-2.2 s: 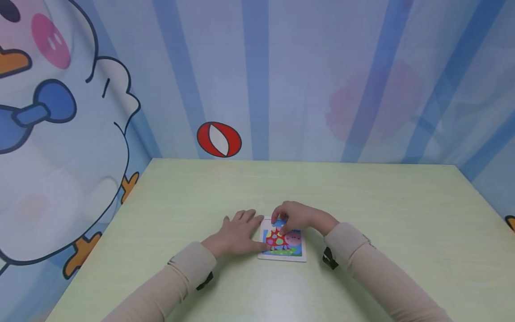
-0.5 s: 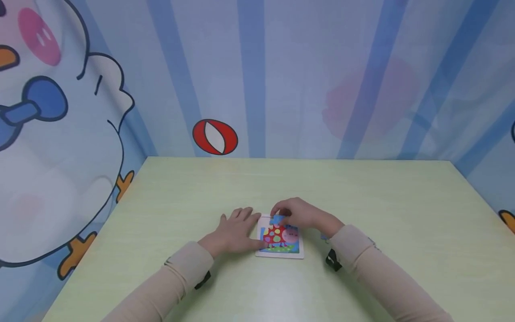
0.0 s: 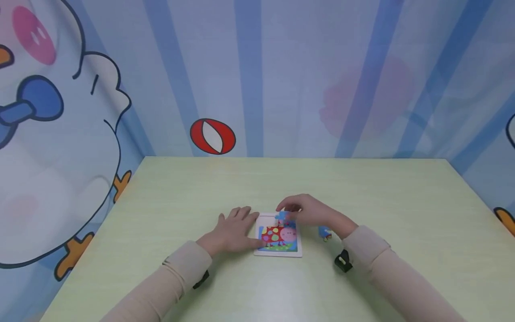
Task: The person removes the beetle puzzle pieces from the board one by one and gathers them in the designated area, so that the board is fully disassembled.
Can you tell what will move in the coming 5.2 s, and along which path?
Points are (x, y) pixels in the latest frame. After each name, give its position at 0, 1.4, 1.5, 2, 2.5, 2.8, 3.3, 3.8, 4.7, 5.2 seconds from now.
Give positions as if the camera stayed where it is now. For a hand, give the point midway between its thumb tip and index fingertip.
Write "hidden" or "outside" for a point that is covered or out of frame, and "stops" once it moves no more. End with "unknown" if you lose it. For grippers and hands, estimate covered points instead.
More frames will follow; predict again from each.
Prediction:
blue edge puzzle piece with red tips: (282, 217) (349, 231) stops
right hand: (280, 210) (341, 223) (341, 224) (339, 225) (339, 222) (334, 211) (311, 204) (291, 210) (283, 222) (284, 224)

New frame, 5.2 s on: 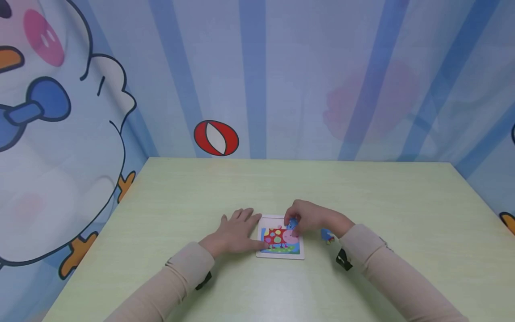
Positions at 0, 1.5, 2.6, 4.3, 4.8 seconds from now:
blue corner puzzle piece with antennae: (292, 224) (293, 221) (359, 227) (379, 237) (380, 237)
right hand: (287, 225) (290, 213) (347, 216) (365, 224) (348, 210)

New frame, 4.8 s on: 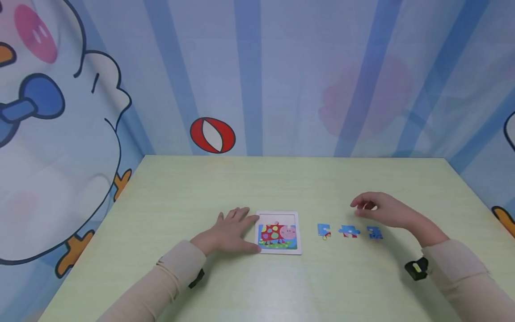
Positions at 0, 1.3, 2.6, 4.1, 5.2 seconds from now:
blue and red spotted puzzle piece: (265, 231) (265, 231) (265, 229) (267, 227) (321, 246)
right hand: (344, 206) (271, 213) (264, 226) (266, 220) (316, 236)

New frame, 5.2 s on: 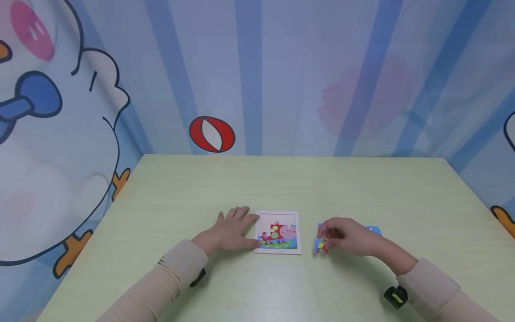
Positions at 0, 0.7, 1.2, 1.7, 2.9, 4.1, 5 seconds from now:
right hand: (316, 236) (320, 241) (320, 243) (321, 233) (279, 216) (273, 226) (272, 224)

